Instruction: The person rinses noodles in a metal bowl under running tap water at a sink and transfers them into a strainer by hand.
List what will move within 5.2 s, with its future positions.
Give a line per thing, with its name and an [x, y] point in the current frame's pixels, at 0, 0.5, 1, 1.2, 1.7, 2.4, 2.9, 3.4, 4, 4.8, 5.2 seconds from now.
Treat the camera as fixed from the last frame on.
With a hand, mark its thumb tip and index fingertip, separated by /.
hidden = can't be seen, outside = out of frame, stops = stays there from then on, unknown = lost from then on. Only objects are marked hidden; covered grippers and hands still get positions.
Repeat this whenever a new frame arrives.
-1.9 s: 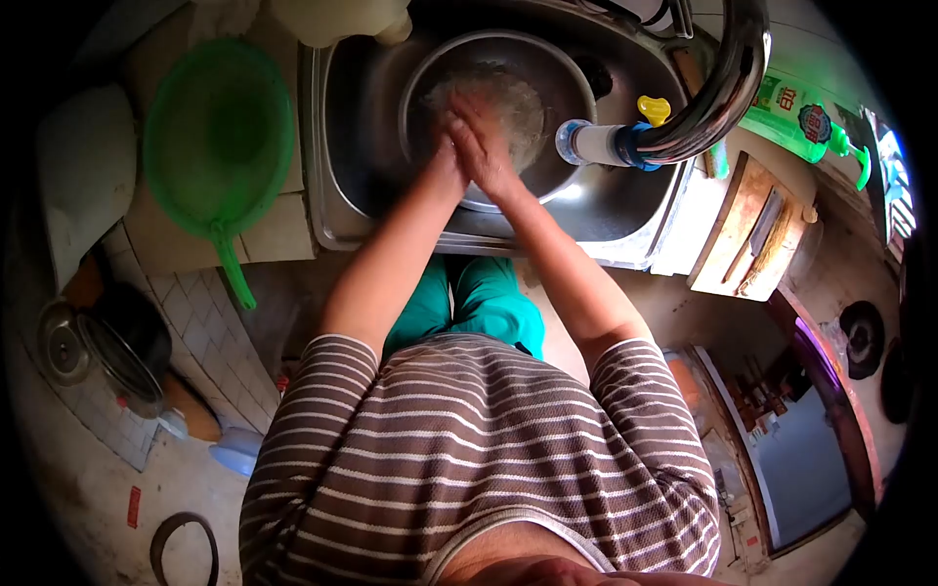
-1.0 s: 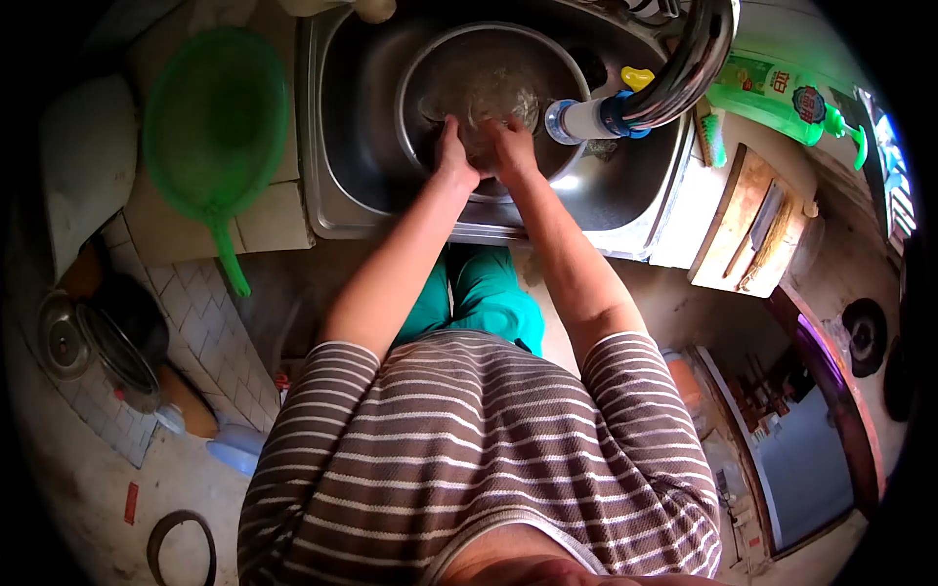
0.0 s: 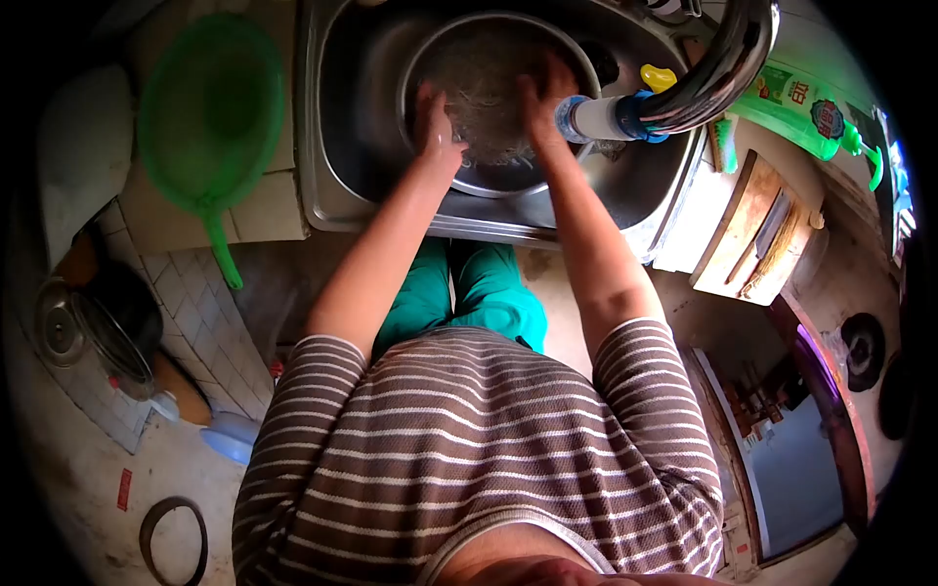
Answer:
bunch of pale noodles: [488, 114] [498, 91] [505, 114] [500, 125] [495, 124] [494, 101] [488, 109] [569, 129] hidden [233, 106] [224, 114]
left hand: [447, 91]/[437, 81] [480, 97]/[479, 90] [503, 126]/[501, 107] [496, 66]/[503, 43] [483, 118]/[480, 100] [470, 101]/[477, 92] [468, 134]/[483, 129] [520, 174]/[523, 162] unknown
right hand: [518, 81]/[537, 55] [498, 115]/[509, 94] [525, 103]/[521, 80] [508, 65]/[506, 36] [498, 122]/[508, 102] [497, 109]/[506, 95] [499, 147]/[509, 122] [559, 188]/[563, 160] unknown

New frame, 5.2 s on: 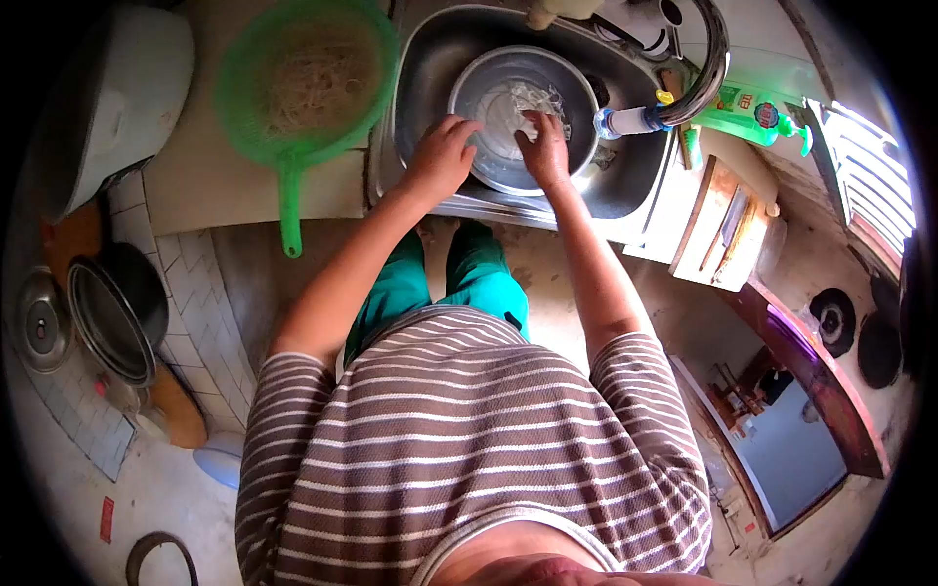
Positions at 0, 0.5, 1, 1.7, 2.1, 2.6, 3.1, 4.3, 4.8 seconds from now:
left hand: [472, 142]/[480, 124] [505, 120]/[530, 91] [497, 136]/[496, 132] [494, 154]/[494, 153] [508, 141]/[512, 136] [414, 80]/[428, 53] [282, 100]/[279, 70] [472, 148]/[470, 138] [495, 172]/[492, 164]
right hand: [517, 132]/[526, 112] [514, 134]/[541, 103] [514, 146]/[518, 140] [497, 166]/[497, 162] [521, 147]/[521, 143] [444, 72]/[443, 51] [349, 105]/[339, 86] [502, 141]/[500, 132] [508, 131]/[507, 127]

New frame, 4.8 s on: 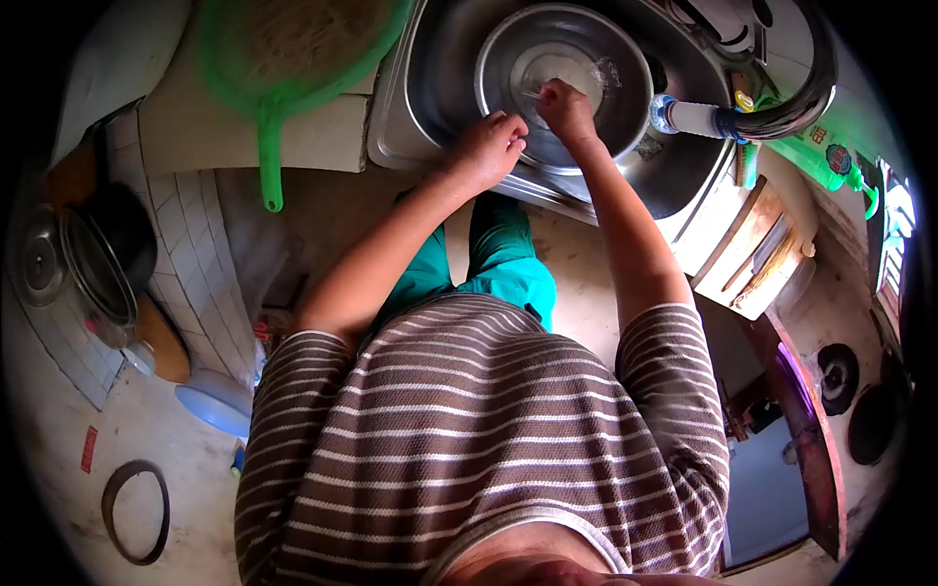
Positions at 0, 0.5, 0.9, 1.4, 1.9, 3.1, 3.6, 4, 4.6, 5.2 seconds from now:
metal bowl: [563, 88] [563, 88] [563, 88] [563, 88] [563, 88] [579, 88] [572, 84] [667, 146] [626, 116] [542, 78]
left hand: [521, 142]/[519, 132] [519, 140]/[517, 133] [512, 143]/[511, 138] [505, 120]/[501, 105] [506, 116]/[500, 100] [526, 104]/[513, 75] [506, 100]/[496, 74] [589, 168]/[591, 162] [554, 143]/[534, 112] [473, 121]/[459, 83]
right hand: [546, 98]/[546, 93] [452, 30]/[457, 9] [315, 42]/[297, 12] [535, 91]/[553, 63] [514, 88]/[514, 80] [628, 132]/[660, 121] [640, 138]/[653, 129] [745, 184]/[764, 177] [707, 178]/[723, 170] [632, 139]/[647, 130]

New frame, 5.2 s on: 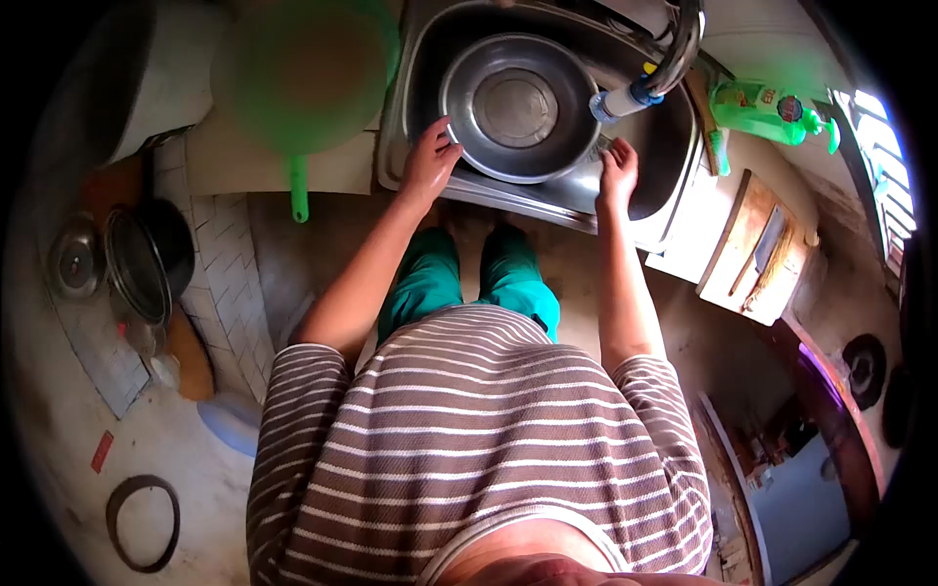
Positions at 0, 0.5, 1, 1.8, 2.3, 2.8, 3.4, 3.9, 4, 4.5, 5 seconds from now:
green plastic strainer: [309, 73] [315, 66] [340, 97] [365, 122] [466, 134] [512, 154] [533, 153] [535, 153] [535, 154] [538, 155] [550, 157]
bunch of pale noodles: [317, 73] [319, 70] [351, 102] [357, 122] [470, 139] [496, 142] [514, 131] [521, 130] [521, 131] [553, 142] [569, 147]
left hand: [456, 144]/[444, 116] [304, 123]/[305, 120] [339, 163]/[334, 153] [346, 197]/[341, 180] [415, 213]/[412, 186] [465, 225]/[452, 199] [488, 234]/[449, 164] [485, 243]/[445, 170] [484, 244]/[446, 171] [482, 246]/[447, 170] [488, 252]/[461, 174]
right hand: [604, 150]/[617, 139] [534, 167]/[530, 163] [520, 173]/[517, 166] [505, 145]/[491, 128] [558, 164]/[540, 142] [491, 142]/[524, 106] [455, 148]/[495, 95] [448, 151]/[493, 91] [447, 151]/[492, 90] unknown

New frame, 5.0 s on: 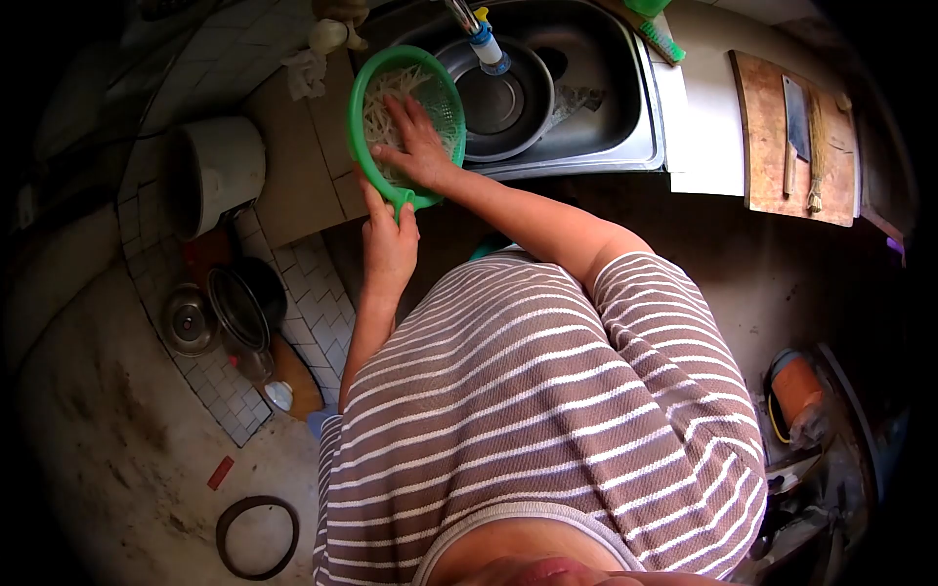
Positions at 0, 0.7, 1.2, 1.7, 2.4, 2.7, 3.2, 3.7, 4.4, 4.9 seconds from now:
green plastic strainer: [406, 125] [404, 128] [402, 130] [400, 132] [394, 139] [394, 141] [387, 157] [344, 174] [326, 189] [315, 180]
bunch of pale noodles: [397, 113] [395, 114] [392, 116] [390, 118] [386, 125] [388, 126] [391, 149] [347, 170] [325, 186] [311, 180]

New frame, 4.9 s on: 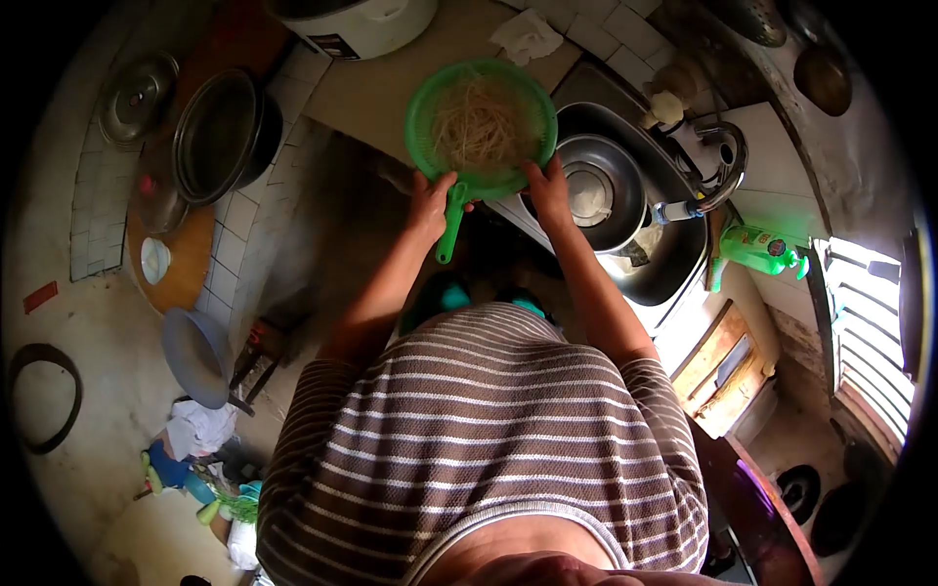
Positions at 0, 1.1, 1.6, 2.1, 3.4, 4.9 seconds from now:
green plastic strainer: [481, 129] [378, 141] [363, 124] [373, 114] [481, 106] [490, 110]
bunch of pale noodles: [478, 125] [384, 137] [371, 120] [381, 110] [481, 103] [490, 110]
white cloth: [526, 37] [522, 27] [438, 87] [460, 146] hidden [424, 66]
left hand: [454, 173]/[441, 160] [347, 183]/[341, 172] [334, 167]/[329, 155] [344, 160]/[337, 146] [440, 143]/[433, 127] [450, 130]/[449, 120]
right hand: [526, 160]/[530, 148] [492, 37]/[512, 18] [434, 131]/[425, 108] [456, 194]/[445, 163] [556, 96]/[550, 77] [558, 100]/[551, 99]

